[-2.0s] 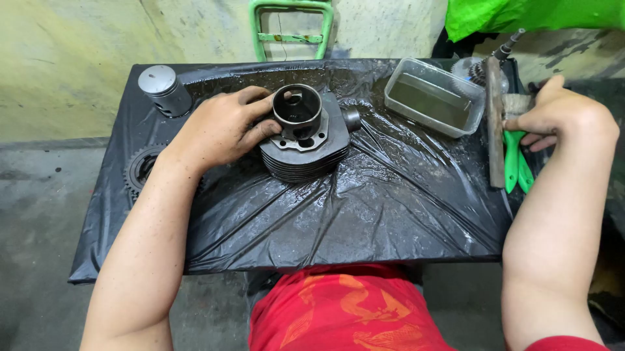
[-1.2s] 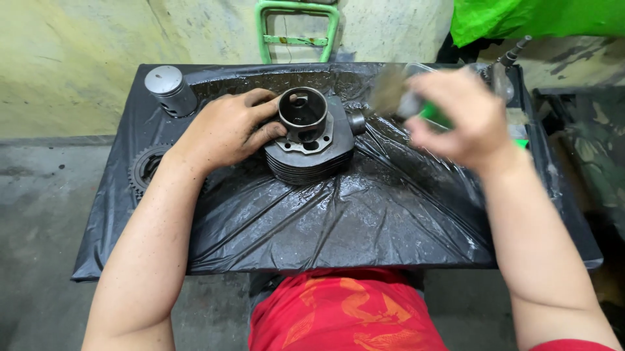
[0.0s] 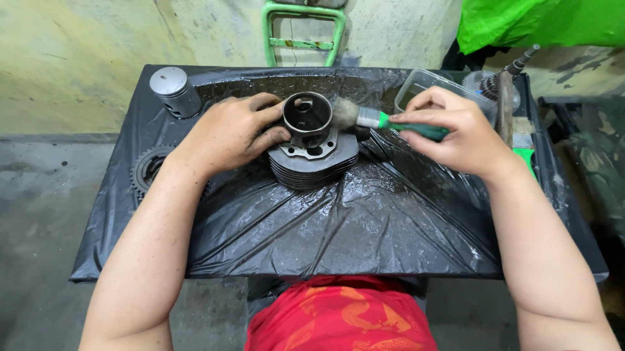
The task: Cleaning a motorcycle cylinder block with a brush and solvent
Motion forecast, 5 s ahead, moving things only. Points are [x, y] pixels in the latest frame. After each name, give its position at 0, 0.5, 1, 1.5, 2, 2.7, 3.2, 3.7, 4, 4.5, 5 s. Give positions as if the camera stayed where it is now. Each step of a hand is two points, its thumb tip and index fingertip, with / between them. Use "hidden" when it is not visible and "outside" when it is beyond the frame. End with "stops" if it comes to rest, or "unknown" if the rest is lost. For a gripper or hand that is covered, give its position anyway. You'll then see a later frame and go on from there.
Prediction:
green-handled paintbrush: [389, 122] [388, 67] [343, 77] [320, 112] [312, 109] [313, 114] [310, 111] [308, 102] [311, 112] [310, 115] [312, 96]
right hand: [399, 131]/[395, 119] [386, 81]/[430, 2] [362, 63]/[369, 49] [323, 108]/[321, 81] [314, 113]/[318, 82] [321, 107]/[307, 94] [317, 103]/[308, 88] [315, 97]/[309, 77] [317, 115]/[310, 96] [317, 109]/[309, 94] [323, 86]/[324, 68]

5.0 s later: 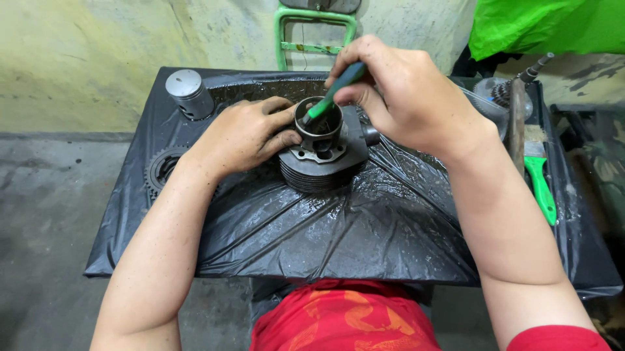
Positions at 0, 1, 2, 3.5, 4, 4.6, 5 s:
green-handled paintbrush: [326, 100] [343, 99] [328, 112] [340, 100] [328, 111] [334, 90] [333, 91]
right hand: [337, 91]/[339, 73] [359, 86]/[365, 68] [328, 98]/[333, 75] [347, 80]/[356, 56] [333, 94]/[336, 71] [342, 66]/[352, 37] [342, 65]/[354, 38]

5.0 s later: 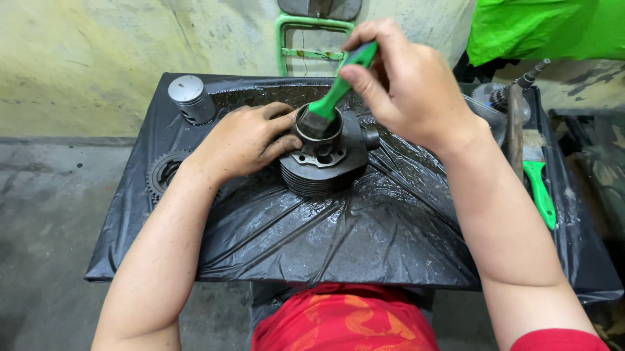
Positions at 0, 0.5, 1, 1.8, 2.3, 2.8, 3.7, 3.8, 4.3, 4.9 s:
green-handled paintbrush: [333, 97] [336, 95] [339, 96] [337, 98] [338, 98] [336, 103] [336, 99] [337, 101] [339, 103] [338, 108]
right hand: [343, 71]/[354, 45] [349, 69]/[361, 43] [353, 68]/[361, 43] [350, 74]/[360, 47] [351, 74]/[361, 49] [348, 79]/[355, 59] [348, 79]/[357, 55] [349, 80]/[360, 56] [350, 84]/[357, 60] [349, 88]/[357, 68]

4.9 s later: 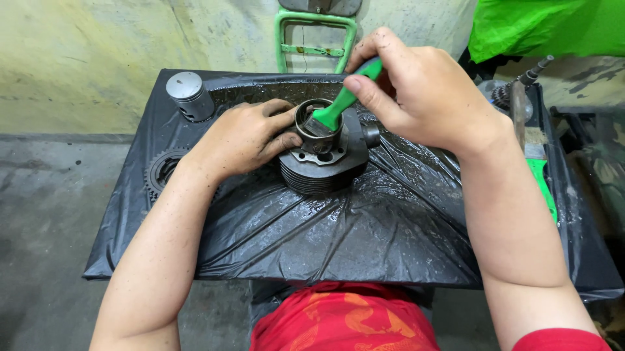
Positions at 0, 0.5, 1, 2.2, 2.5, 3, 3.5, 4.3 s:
right hand: [350, 84]/[358, 64] [351, 82]/[359, 64] [349, 84]/[358, 63] [352, 78]/[363, 57] [350, 77]/[360, 52] [348, 79]/[357, 56] [346, 82]/[355, 61] [348, 86]/[358, 69]

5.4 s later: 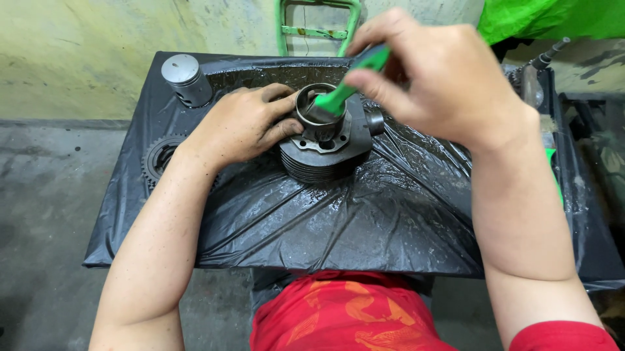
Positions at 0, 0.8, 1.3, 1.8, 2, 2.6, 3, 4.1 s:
green-handled paintbrush: [341, 93] [352, 77] [349, 78] [346, 83] [340, 95] [341, 95] [338, 98] [347, 91]
right hand: [349, 79]/[358, 46] [369, 52]/[377, 33] [364, 58]/[370, 35] [355, 67]/[365, 45] [347, 81]/[353, 66] [349, 82]/[357, 65] [345, 86]/[352, 69] [359, 73]/[365, 55]

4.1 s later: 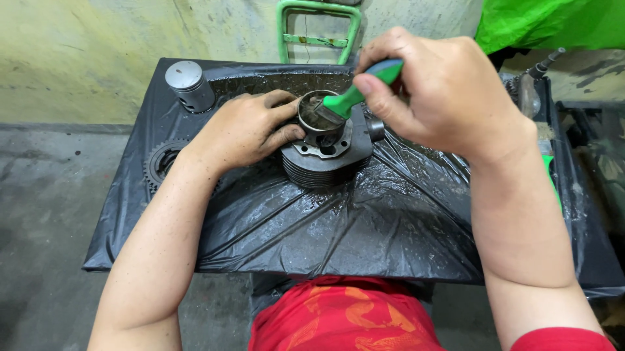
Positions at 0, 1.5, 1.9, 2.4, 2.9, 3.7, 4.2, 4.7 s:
green-handled paintbrush: [350, 98] [427, 121] [424, 127] [424, 130] [411, 140] [418, 141] [418, 153] [418, 155]
right hand: [361, 80]/[367, 63] [482, 112]/[486, 106] [453, 119]/[446, 118] [447, 126]/[446, 129] [428, 150]/[424, 152] [443, 152]/[423, 149] [440, 159]/[420, 160] [444, 155]/[425, 159]

